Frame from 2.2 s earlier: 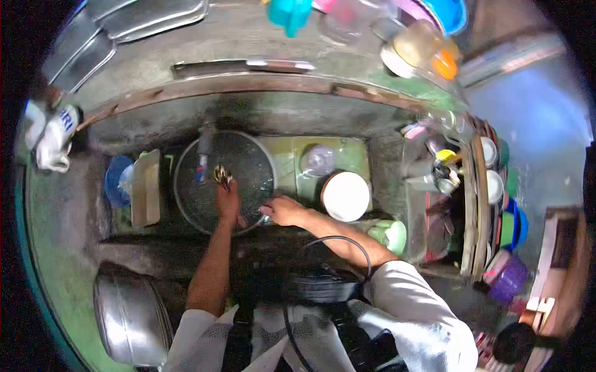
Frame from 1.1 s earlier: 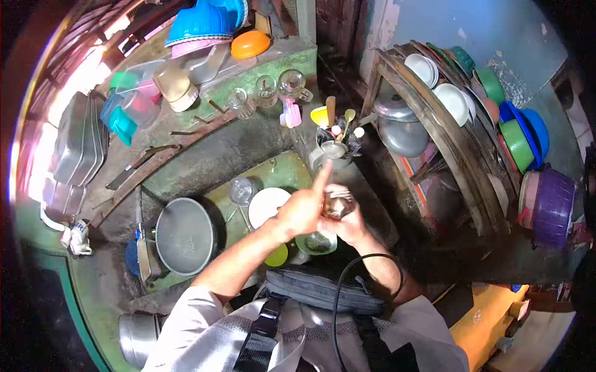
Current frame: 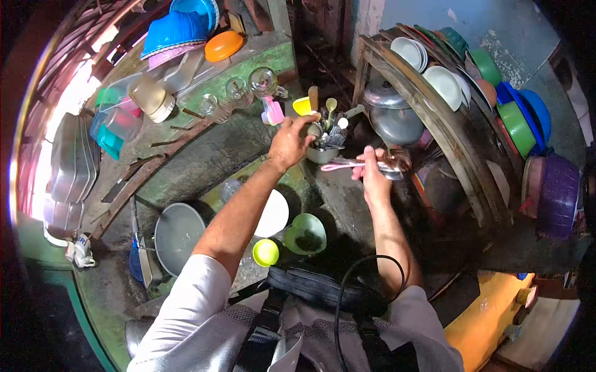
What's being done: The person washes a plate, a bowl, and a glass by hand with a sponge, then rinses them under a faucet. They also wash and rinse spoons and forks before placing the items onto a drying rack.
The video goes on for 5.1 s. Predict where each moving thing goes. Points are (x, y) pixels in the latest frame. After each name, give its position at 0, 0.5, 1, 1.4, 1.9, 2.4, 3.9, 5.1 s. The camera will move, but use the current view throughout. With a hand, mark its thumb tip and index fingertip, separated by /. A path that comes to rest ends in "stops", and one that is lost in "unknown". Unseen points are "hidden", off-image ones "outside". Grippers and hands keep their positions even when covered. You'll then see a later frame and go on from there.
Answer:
bunch of spoons and forks: (377, 165) (342, 126) (331, 147) (332, 144) stops
white plate: (272, 214) (272, 214) (272, 214) (272, 214) (272, 214) (272, 214) (184, 238) (153, 255)
small metal strainer: (313, 132) (309, 136) (302, 144) stops
left hand: (312, 137)/(310, 117) (309, 140)/(297, 129) (305, 150)/(291, 138) (332, 151)/(329, 127) (326, 154)/(332, 139) (312, 175)/(317, 154) (183, 249)/(182, 246) (145, 263)/(152, 258)
right hand: (368, 146)/(365, 156) (333, 112)/(335, 121) (312, 138)/(324, 137) (316, 150)/(327, 130) (313, 109)/(311, 99) (328, 117)/(327, 113) (292, 223)/(295, 223) (152, 248)/(146, 233)

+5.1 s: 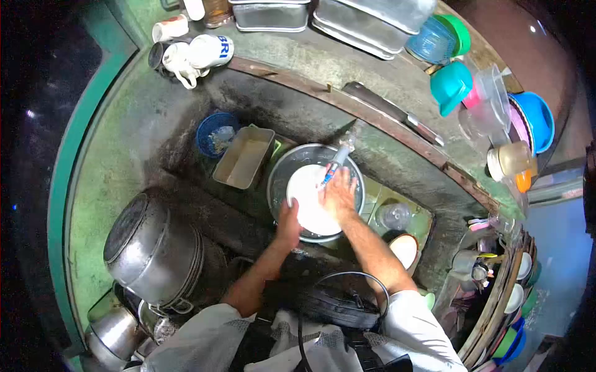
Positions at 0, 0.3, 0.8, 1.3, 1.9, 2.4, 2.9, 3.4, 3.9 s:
white plate: (315, 199) (320, 191) (339, 198) (330, 206) (484, 339) (479, 362) (481, 355) stops
cream plate with red rim: (403, 251) (403, 251) (403, 251) (403, 251) (403, 251) (403, 251) (397, 251) (403, 253) (317, 198)
left hand: (292, 193)/(297, 190) (296, 186)/(301, 183) (321, 173)/(331, 175) (297, 193)/(305, 187) (307, 213)/(308, 213) (364, 245)/(362, 239) (388, 250)/(384, 241) (398, 249)/(394, 243) (305, 203)/(302, 189)
right hand: (318, 188)/(329, 167) (319, 184)/(331, 163) (341, 218)/(342, 195) (351, 205)/(343, 200) (478, 351)/(481, 347) (474, 362)/(474, 366) (478, 357)/(478, 359) (458, 356)/(458, 350) (454, 344)/(450, 344)

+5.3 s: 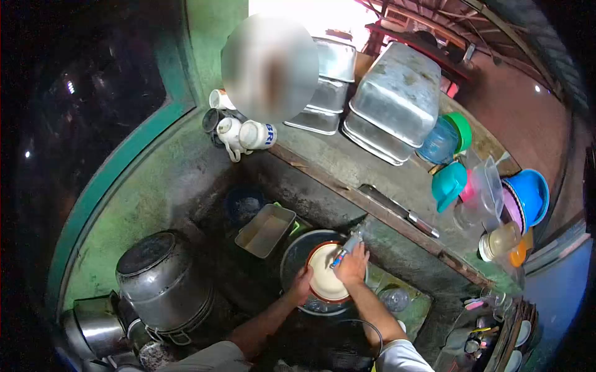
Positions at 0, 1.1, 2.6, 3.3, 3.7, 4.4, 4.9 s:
cream plate with red rim: (329, 272) (336, 285) hidden hidden hidden hidden hidden
white bowl: (391, 333) (391, 333) (391, 333) (395, 336) (348, 288) (337, 264) (318, 271)
left hand: (309, 263)/(317, 261) (321, 259)/(325, 262) (371, 318)/(372, 318) (391, 330)/(393, 326) (339, 291)/(340, 279) (320, 270)/(329, 252) (306, 264)/(309, 260)
right hand: (337, 254)/(350, 238) (357, 288)/(351, 283) unknown

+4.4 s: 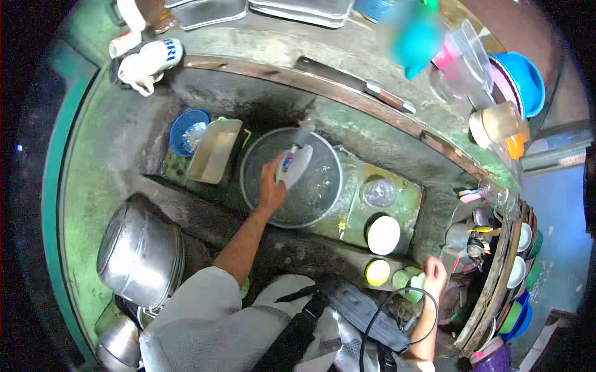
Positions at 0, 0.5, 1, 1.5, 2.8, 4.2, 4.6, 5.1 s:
white bowl: (295, 166) (275, 180) (284, 176) (290, 189) (515, 271) stops
white bowl: (383, 234) (383, 234) (383, 234) (383, 234) (383, 234) (387, 236) (320, 197) (310, 191)
left hand: (279, 178)/(282, 154) (255, 176)/(262, 170) (273, 162)/(287, 162) (268, 164)/(279, 166) (299, 239)/(301, 241) (384, 233)/(376, 227) (305, 201)/(302, 183) (281, 178)/(282, 172)
right hand: (429, 262)/(426, 259) (284, 172)/(286, 163) (293, 192)/(286, 167) (311, 177)/(301, 176) (515, 281)/(519, 272) (433, 333)/(432, 333) (434, 310)/(430, 310) (434, 292)/(432, 291)

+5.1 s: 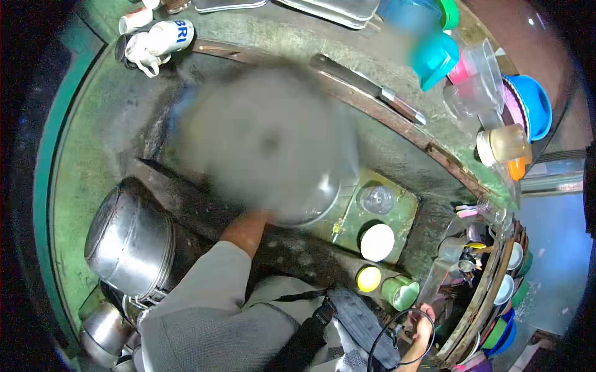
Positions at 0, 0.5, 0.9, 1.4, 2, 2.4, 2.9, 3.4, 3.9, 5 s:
white bowl: (310, 192) (301, 184) (267, 183) (292, 175) (302, 199) (421, 262) (502, 291) stops
white bowl: (377, 242) (377, 242) (377, 242) (377, 242) (377, 242) (377, 242) (377, 242) (377, 242) (377, 242) (358, 234)
left hand: (280, 175)/(281, 169) (286, 174)/(286, 156) (246, 169)/(252, 162) (285, 154)/(292, 155) (281, 157)/(284, 155) (285, 168)/(286, 168) (266, 229)/(269, 230) (280, 248)/(284, 250) (359, 234)/(356, 233) (338, 220)/(346, 201)
right hand: (423, 303)/(421, 302) (336, 203)/(335, 201) (280, 167)/(284, 157) (294, 192)/(292, 163) (315, 193)/(308, 189) (433, 268)/(430, 257) (500, 299)/(503, 292) (510, 290)/(510, 285) (506, 297)/(501, 288) (397, 327)/(394, 331)

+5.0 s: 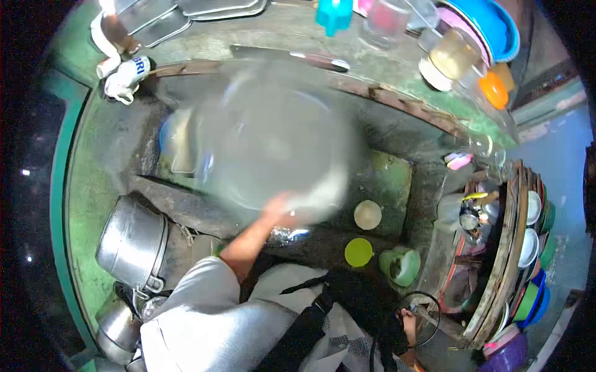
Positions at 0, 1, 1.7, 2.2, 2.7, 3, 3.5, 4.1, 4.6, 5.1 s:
white bowl: (315, 197) (260, 159) (246, 155) (240, 170) (278, 177) (399, 210) (519, 227) (533, 203) stops
small white bowl: (368, 215) (368, 215) (368, 215) (368, 215) (368, 215) (368, 215) (368, 215) (368, 215) (374, 232) (361, 234)
left hand: (295, 188)/(296, 166) (245, 153)/(247, 140) (224, 143)/(234, 145) (220, 154)/(233, 150) (265, 144)/(269, 142) (242, 160)/(248, 160) (248, 215)/(252, 215) (242, 252)/(244, 257) (357, 221)/(350, 213) (355, 217)/(353, 208)
right hand: (406, 307)/(403, 311) (298, 187)/(301, 185) (255, 148)/(255, 136) (230, 144)/(234, 140) (280, 183)/(281, 183) (429, 235)/(426, 220) (522, 240)/(522, 230) (541, 209)/(538, 200) (495, 262)/(490, 260) (450, 327)/(445, 327)

